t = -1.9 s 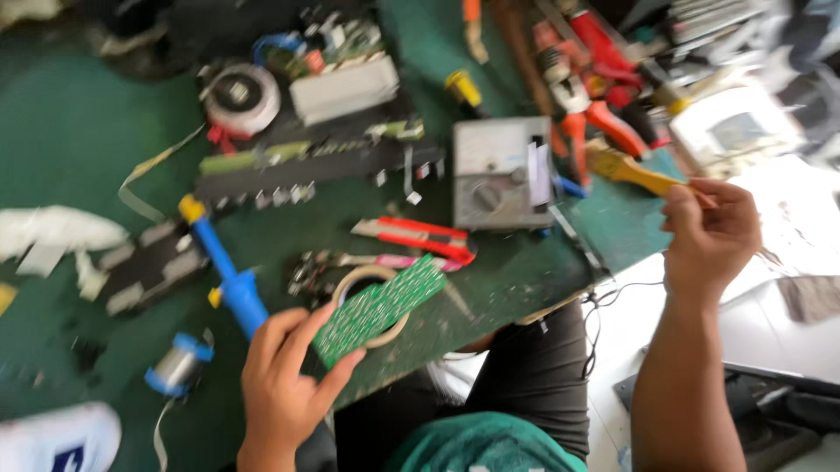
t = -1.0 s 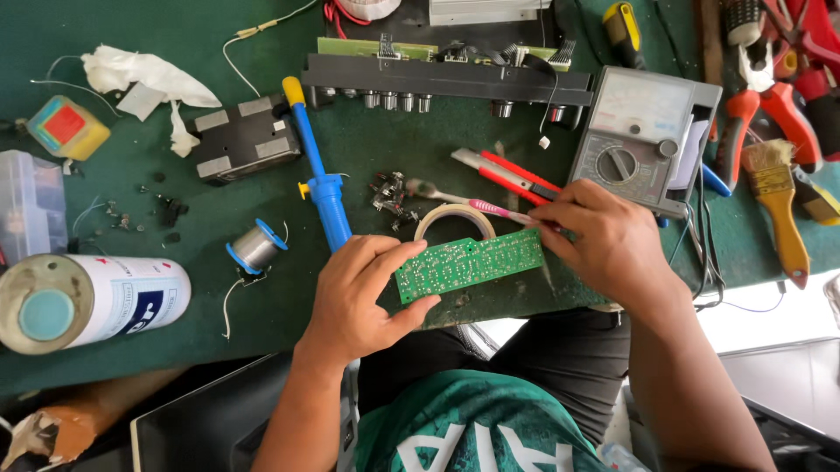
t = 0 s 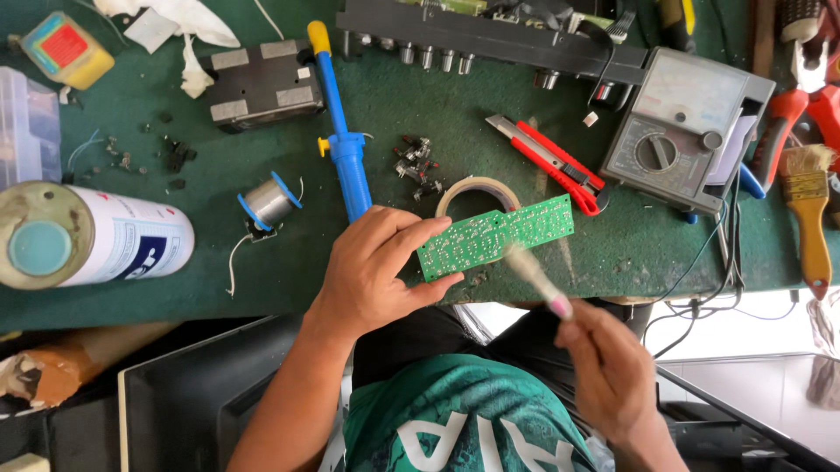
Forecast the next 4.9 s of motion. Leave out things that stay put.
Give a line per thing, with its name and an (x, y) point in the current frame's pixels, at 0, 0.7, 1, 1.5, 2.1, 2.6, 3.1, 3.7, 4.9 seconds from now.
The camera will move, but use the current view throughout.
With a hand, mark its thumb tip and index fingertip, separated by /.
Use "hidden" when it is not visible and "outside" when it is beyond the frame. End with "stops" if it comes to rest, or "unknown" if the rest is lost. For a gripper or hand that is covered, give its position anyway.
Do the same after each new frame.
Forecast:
green circuit board: (495, 237) (496, 236) (498, 236) (502, 233) (504, 229) (498, 221) (490, 227) (501, 225) outside
pink and white toothbrush: (556, 302) (484, 296) (515, 275) (517, 302) (538, 262) (505, 281) (833, 199) (816, 172) (816, 172)
black ribbon cable with white connector: (600, 89) (600, 89) (600, 89) (600, 89) (600, 89) (600, 89) (600, 89) (600, 89) outside
left hand: (462, 269)/(445, 223) (466, 267)/(448, 225) (467, 271)/(446, 225) (467, 268)/(449, 219) (470, 267)/(452, 224) (464, 264)/(441, 213) (451, 269)/(426, 216) (463, 261)/(450, 204) outside/(452, 55)
right hand: (568, 329)/(558, 310) (514, 329)/(499, 301) (539, 313)/(526, 288) (538, 339)/(516, 309) (549, 297)/(536, 261) (540, 315)/(512, 283) (835, 219)/outside (696, 235)/(694, 235) (592, 2)/outside

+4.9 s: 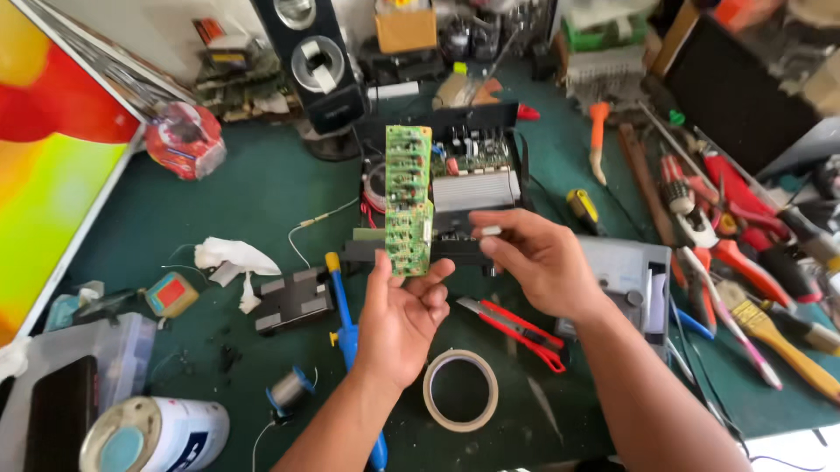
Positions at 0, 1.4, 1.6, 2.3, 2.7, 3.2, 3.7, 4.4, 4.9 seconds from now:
green circuit board: (408, 201) (456, 221) (454, 221) (464, 227) (460, 227) (495, 235) (508, 281) (498, 318) (511, 305)
black ribbon cable with white connector: (483, 233) (472, 253) (473, 254) (471, 256) (471, 259) (479, 270) (490, 284) stops
left hand: (378, 253)/(408, 280) (429, 285)/(464, 272) (428, 284)/(465, 276) (437, 288)/(458, 254) (434, 290)/(472, 282) (456, 309)/(464, 266) (460, 318)/(457, 272) (454, 333)/(463, 290) (426, 390)/(412, 327)
right hand: (484, 243)/(475, 215) (478, 254)/(477, 250) (476, 255)/(476, 250) (474, 260)/(473, 238) (472, 259)/(468, 244) (479, 265)/(476, 249) (598, 209)/(558, 218) (553, 300)/(552, 264) (526, 348)/(534, 298)

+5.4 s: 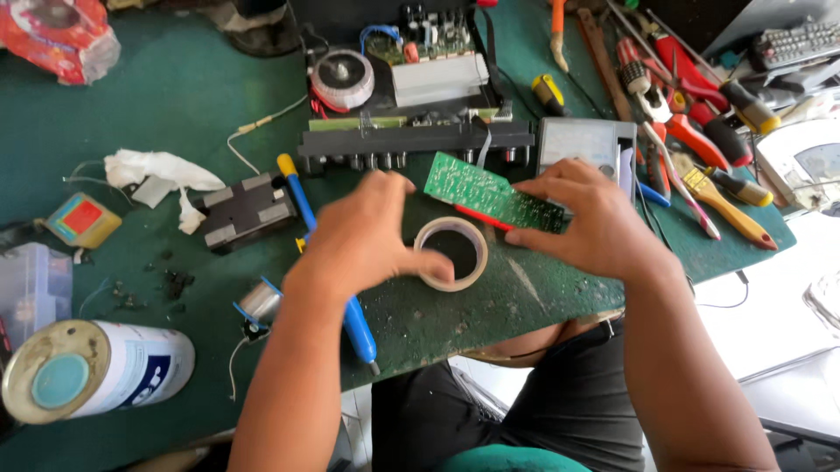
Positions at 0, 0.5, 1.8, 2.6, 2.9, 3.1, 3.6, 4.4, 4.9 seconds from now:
green circuit board: (496, 199) (470, 201) (475, 197) (485, 196) (484, 207) (492, 205) (486, 202) (489, 201) (481, 204)
roll of masking tape: (450, 253) (453, 253) (453, 253) (453, 253) (452, 253) (458, 234) (465, 225) stops
red utility knife: (488, 220) (488, 220) (506, 192) (513, 191) stops
grey analog multimeter: (587, 160) (587, 160) (603, 162) stops
left hand: (454, 279)/(407, 190) (415, 166)/(427, 157) (413, 163)/(411, 159) (412, 183)/(420, 171) (457, 286)/(425, 234) (462, 270)/(426, 214) (440, 185)/(433, 190) (419, 188)/(421, 176) (425, 191)/(426, 172)
right hand: (508, 242)/(517, 190) (488, 252)/(495, 184) (527, 231)/(526, 196) (537, 227)/(534, 217) (553, 225)/(552, 217) (560, 221)/(557, 217) (547, 224)/(546, 216) (666, 243)/(661, 255) (712, 339)/(713, 347)

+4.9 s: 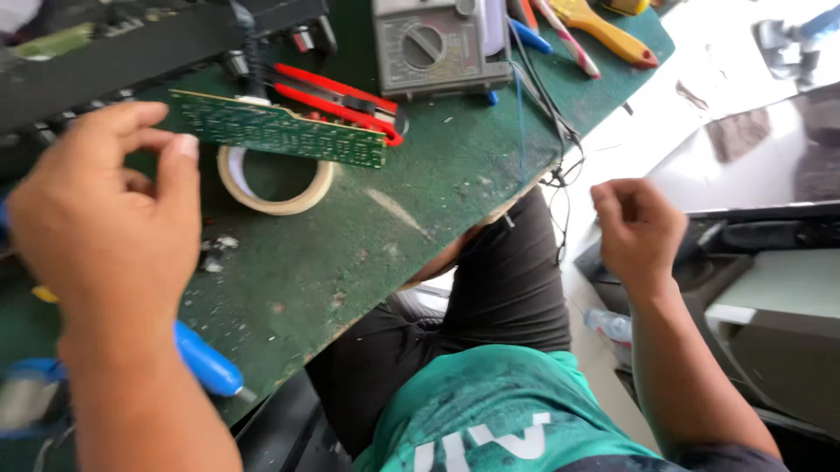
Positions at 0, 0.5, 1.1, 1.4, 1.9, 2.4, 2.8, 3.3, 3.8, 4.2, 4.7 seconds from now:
red utility knife: (331, 100) (331, 100) (331, 100) (331, 100) (331, 100) (331, 100) (337, 93) (340, 98) (370, 101) (374, 104) (422, 113)
left hand: (178, 143)/(159, 112) (170, 150)/(155, 104) (195, 158)/(157, 82) (214, 169)/(157, 75) (221, 176)/(168, 101) (225, 176)/(165, 107) (228, 176)/(166, 110) (229, 177)/(167, 110) (225, 177)/(166, 111) stops
right hand: (602, 188)/(605, 196) (574, 201)/(580, 206) (487, 272)/(487, 257) (372, 158)/(364, 82) (361, 143)/(352, 91) (366, 150)/(362, 98) (397, 116)/(378, 95) (386, 111)/(378, 90) (417, 102)/(400, 89) (388, 115)/(388, 84) (435, 119)/(438, 103)

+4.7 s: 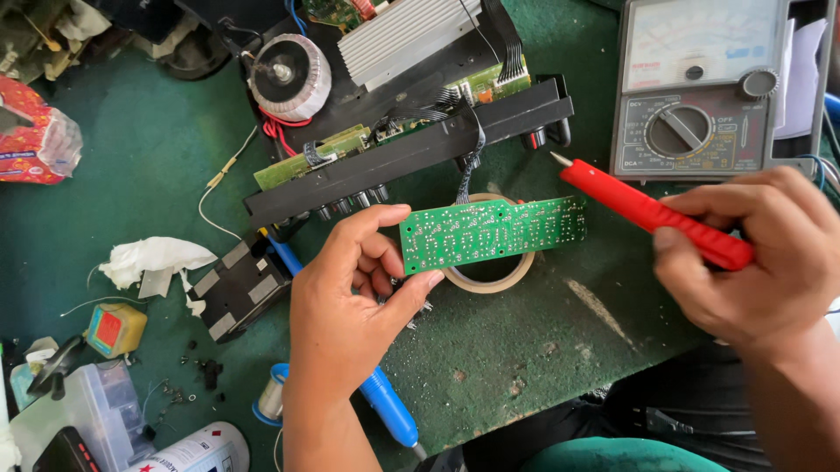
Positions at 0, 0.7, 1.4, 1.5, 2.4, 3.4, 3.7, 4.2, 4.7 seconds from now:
green circuit board: (492, 233) (421, 246) (380, 241) (374, 241) (377, 234) (391, 234) (396, 238) (404, 236) (408, 239)
red utility knife: (652, 214) (754, 265) (554, 137) (561, 144) (516, 178) (534, 183) (526, 191) (506, 210) (506, 211)
left hand: (436, 275)/(403, 214) (318, 237)/(345, 155) (316, 218)/(344, 149) (311, 218)/(338, 151) (320, 220)/(341, 161) (334, 228)/(341, 182) (337, 229)/(343, 182) (350, 232)/(354, 185) (356, 235)/(360, 185)
right hand: (669, 222)/(678, 204) (770, 342)/(672, 269) (572, 143)/(574, 71) (568, 139)/(563, 67) (520, 168)/(525, 118) (522, 194)/(517, 174) (505, 216)/(496, 179) (494, 229)/(462, 199) (498, 229)/(464, 203)

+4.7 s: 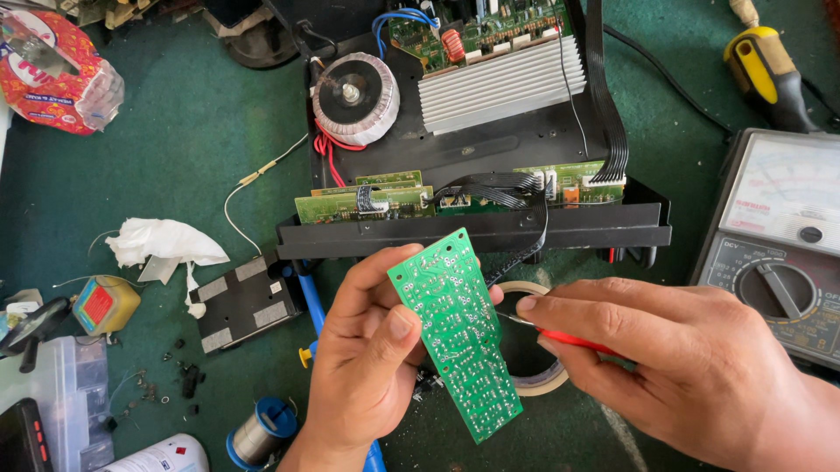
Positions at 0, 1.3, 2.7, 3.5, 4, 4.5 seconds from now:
green circuit board: (458, 334) (460, 339) (480, 341) (485, 343) stops
red utility knife: (581, 341) (592, 339) (601, 329) (606, 328) stops
left hand: (405, 320)/(416, 252) (401, 316)/(415, 252) (427, 319)/(431, 258) (430, 324)/(433, 261) (440, 331)/(441, 267) (431, 317)/(437, 256)
right hand: (559, 347)/(530, 311) (566, 341)/(543, 308) (559, 346)/(546, 327) (559, 352)/(546, 323) (567, 343)/(550, 320) (561, 352)/(546, 336)

